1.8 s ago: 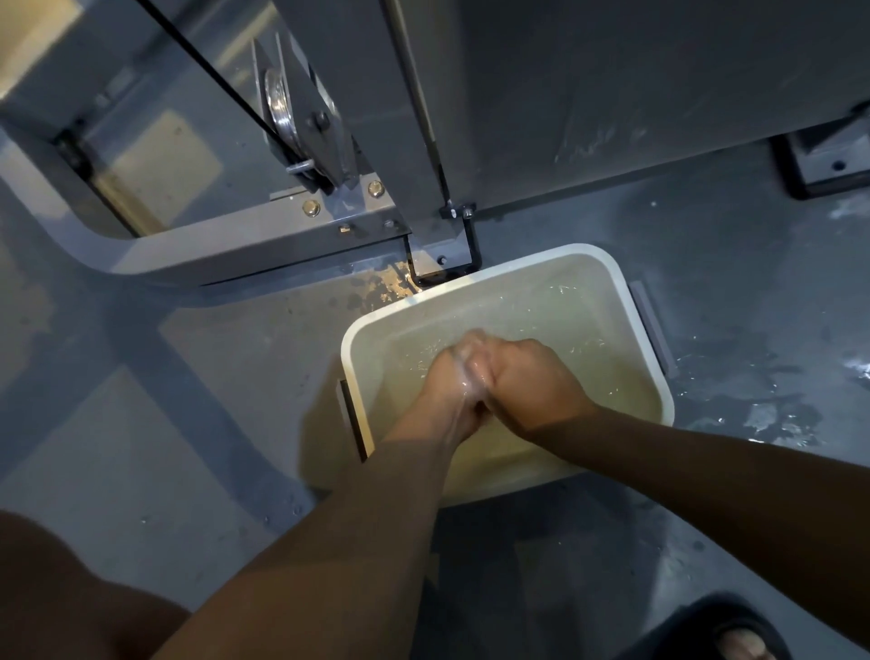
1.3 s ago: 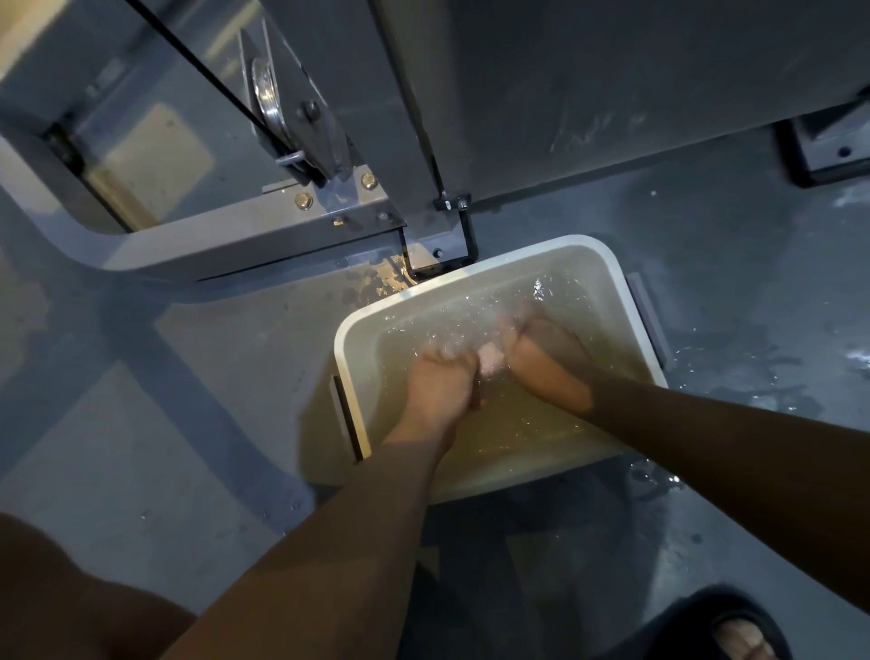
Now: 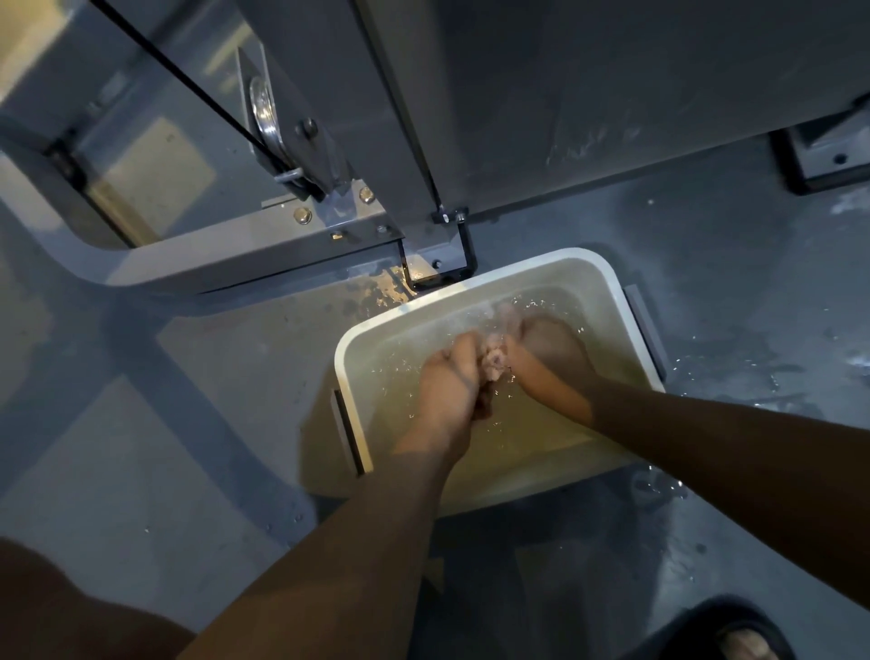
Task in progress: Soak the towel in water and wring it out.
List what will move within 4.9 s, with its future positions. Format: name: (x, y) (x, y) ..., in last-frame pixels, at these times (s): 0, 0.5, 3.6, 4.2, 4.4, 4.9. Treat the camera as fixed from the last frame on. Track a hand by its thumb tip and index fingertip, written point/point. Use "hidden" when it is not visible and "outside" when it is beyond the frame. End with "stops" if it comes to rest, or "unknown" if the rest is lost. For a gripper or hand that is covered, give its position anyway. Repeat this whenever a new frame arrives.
small pale pink towel: (493, 359) (482, 363) (468, 391) (506, 373) (523, 364) (554, 376)
left hand: (479, 338)/(494, 371) (449, 399)/(453, 398) (466, 354)/(512, 379) (512, 401)/(493, 371) (517, 393)/(493, 370) (503, 418)/(591, 338)
right hand: (502, 303)/(504, 351) (499, 374)/(511, 393) (457, 364)/(463, 398) (517, 371)/(512, 376) (546, 353)/(551, 362) (556, 396)/(518, 378)

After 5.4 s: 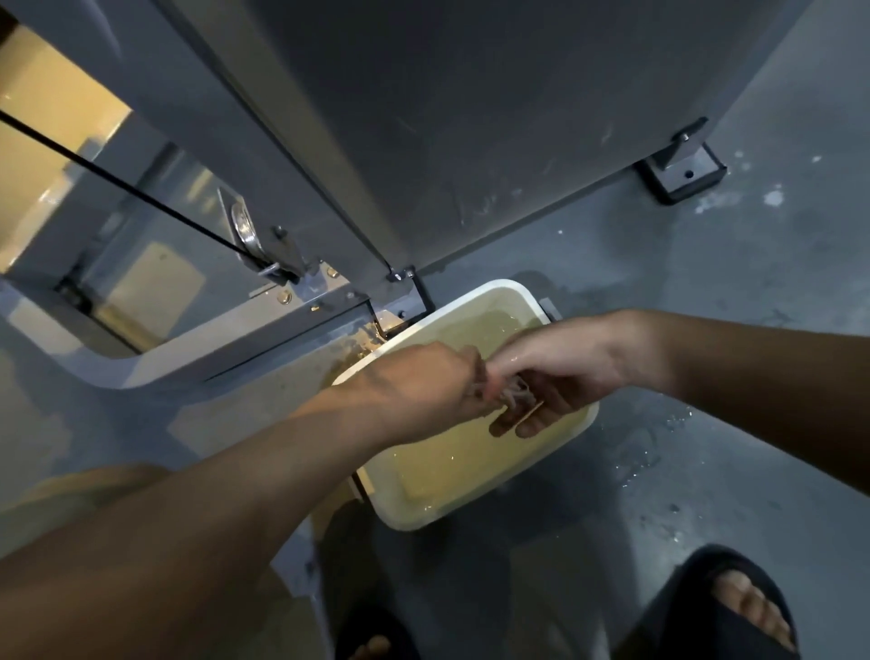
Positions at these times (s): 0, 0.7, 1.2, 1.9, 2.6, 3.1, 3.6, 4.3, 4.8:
small pale pink towel: (511, 392) (469, 375) (485, 361) (459, 378) (472, 379) (453, 382) (465, 370) (468, 361) (461, 366)
left hand: (496, 402)/(468, 374) (462, 400)/(458, 407) (466, 380)/(488, 344) (457, 407)/(452, 402) (450, 396)/(461, 372) (454, 421)/(447, 419) (486, 390)/(469, 397) (452, 355)/(441, 372) (472, 415)/(458, 394)
right hand: (486, 405)/(481, 411) (470, 392)/(474, 379) (478, 395)/(490, 404) (456, 370)/(473, 373) (477, 420)/(501, 397) (487, 391)/(496, 386) (478, 360)/(492, 359) (474, 357)/(498, 365) (496, 361)/(502, 359)

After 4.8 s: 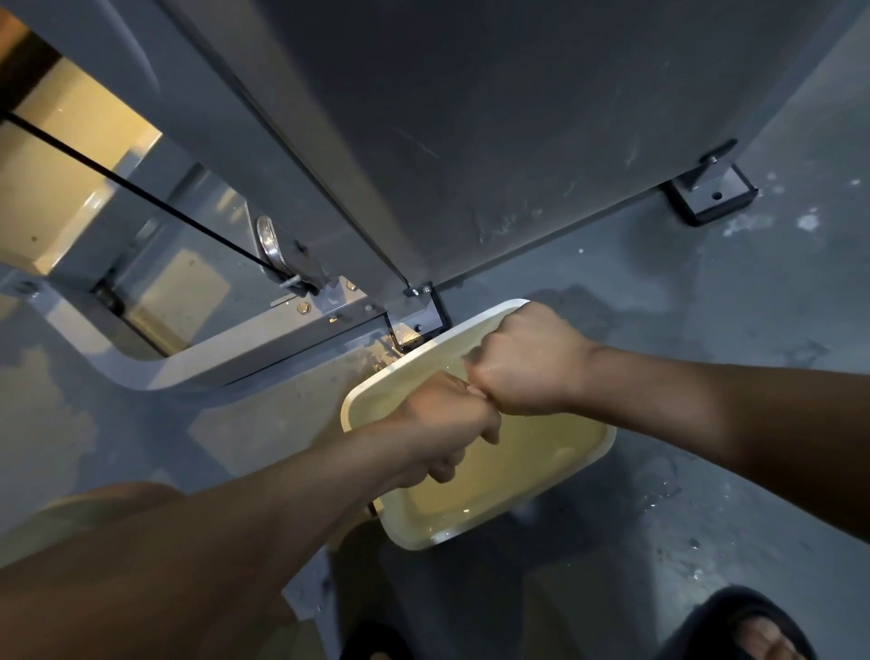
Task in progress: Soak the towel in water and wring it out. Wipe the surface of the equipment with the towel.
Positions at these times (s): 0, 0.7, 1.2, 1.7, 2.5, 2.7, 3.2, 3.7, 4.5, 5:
small pale pink towel: (474, 386) (472, 382) (495, 327) (485, 295) (482, 294) (500, 289) (517, 296) (530, 267) hidden hidden
left hand: (484, 438)/(471, 416) (474, 420)/(454, 421) (472, 348)/(477, 321) (478, 311)/(486, 303) (465, 286)/(465, 276) (469, 281)/(441, 262) (490, 306)/(456, 317) (501, 247)/(513, 280) unknown
right hand: (510, 383)/(516, 381) (491, 410)/(485, 370) (507, 297)/(501, 318) (501, 234)/(492, 266) (495, 297)/(492, 269) (540, 287)/(529, 236) (545, 300)/(554, 293) (506, 284)/(520, 272) unknown

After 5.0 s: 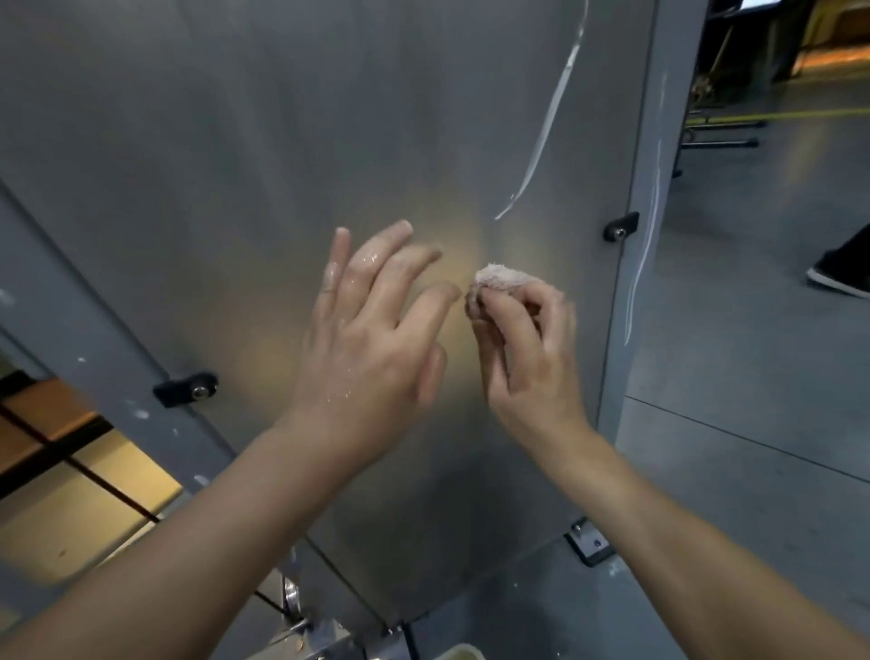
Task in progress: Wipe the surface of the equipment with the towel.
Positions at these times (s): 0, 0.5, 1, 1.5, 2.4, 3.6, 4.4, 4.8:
small pale pink towel: (496, 284) (458, 247) (474, 204) (489, 273) (537, 131) (561, 41) (537, 165) (554, 188)
left hand: (411, 328)/(435, 296) (402, 296)/(414, 214) (405, 301)/(406, 210) (421, 234)/(425, 143) (428, 231)/(432, 133) (439, 235)/(445, 127) (426, 228)/(443, 158) (512, 194)/(509, 192)
right hand: (488, 323)/(487, 294) (470, 248)/(448, 252) (494, 231)/(470, 220) (505, 293)/(480, 285) (563, 131)/(537, 135) (583, 55)/(563, 47) (562, 158)/(558, 146) (573, 178)/(576, 148)

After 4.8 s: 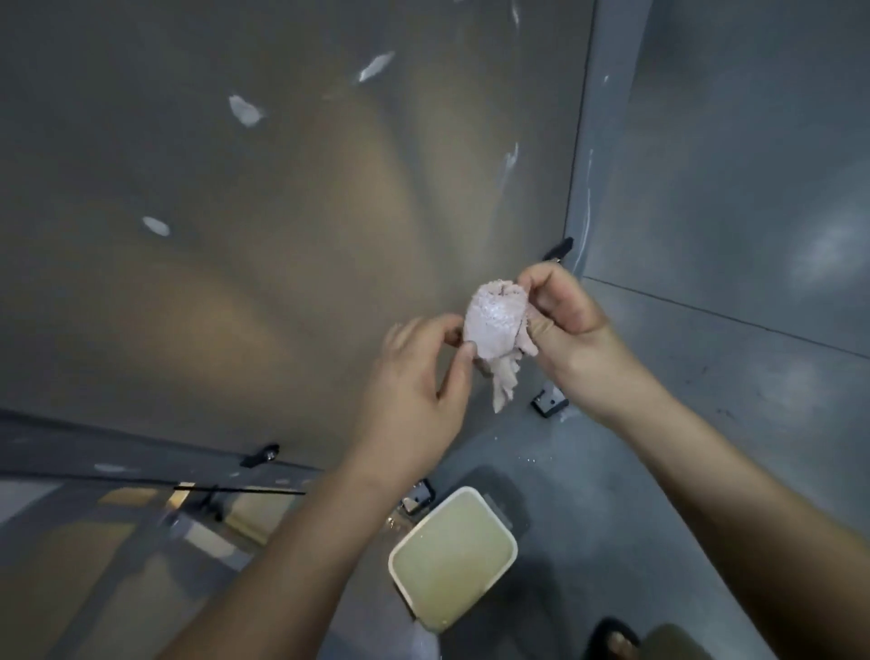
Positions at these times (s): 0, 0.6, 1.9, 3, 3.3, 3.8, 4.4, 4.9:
small pale pink towel: (498, 329) (531, 252) (480, 179) (431, 129) hidden hidden outside (203, 560)
left hand: (468, 342)/(465, 321) (461, 269)/(495, 282) (241, 99)/outside (107, 147)/(181, 130) unknown
right hand: (511, 310)/(511, 304) (533, 265)/(547, 239) (481, 218)/(470, 196) (438, 129)/(440, 124) unknown

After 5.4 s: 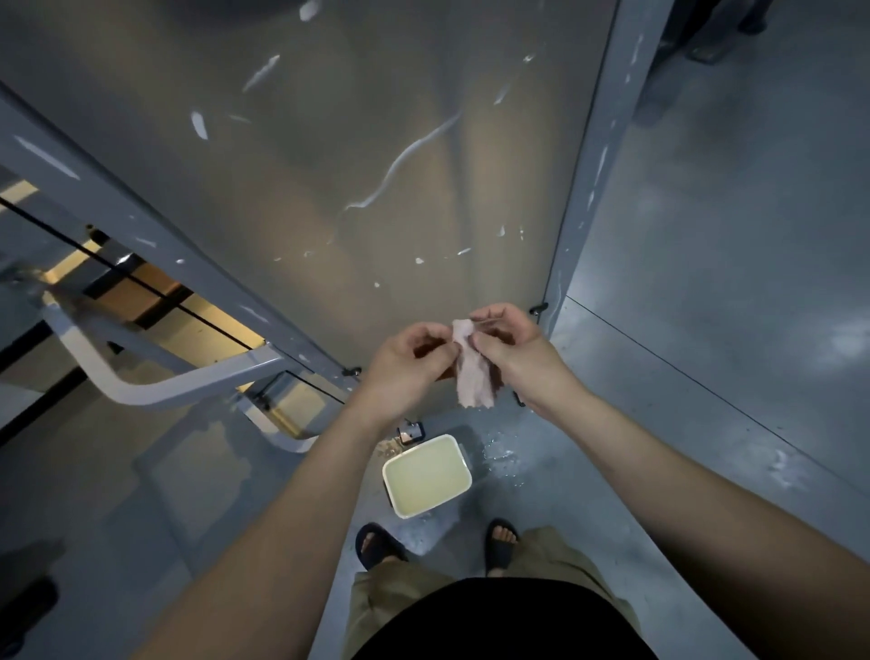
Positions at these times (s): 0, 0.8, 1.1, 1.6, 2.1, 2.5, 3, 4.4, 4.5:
small pale pink towel: (470, 365) (524, 240) (513, 256) (500, 227) (475, 255) (489, 238) (491, 214) (485, 222) (445, 248)
left hand: (451, 350)/(458, 343) (385, 289)/(386, 253) (394, 311)/(413, 267) (397, 305)/(412, 235) (397, 299)/(412, 231) (396, 299)/(413, 231) (399, 302)/(413, 232) (333, 362)/(319, 291) (333, 360)/(319, 289)
right hand: (473, 335)/(475, 320) (536, 240)/(540, 232) (523, 254)/(516, 249) (514, 233)/(505, 229) (484, 259)/(476, 249) (491, 255)/(492, 231) (499, 226)/(483, 212) (484, 238)/(488, 218) (450, 260)/(447, 240)

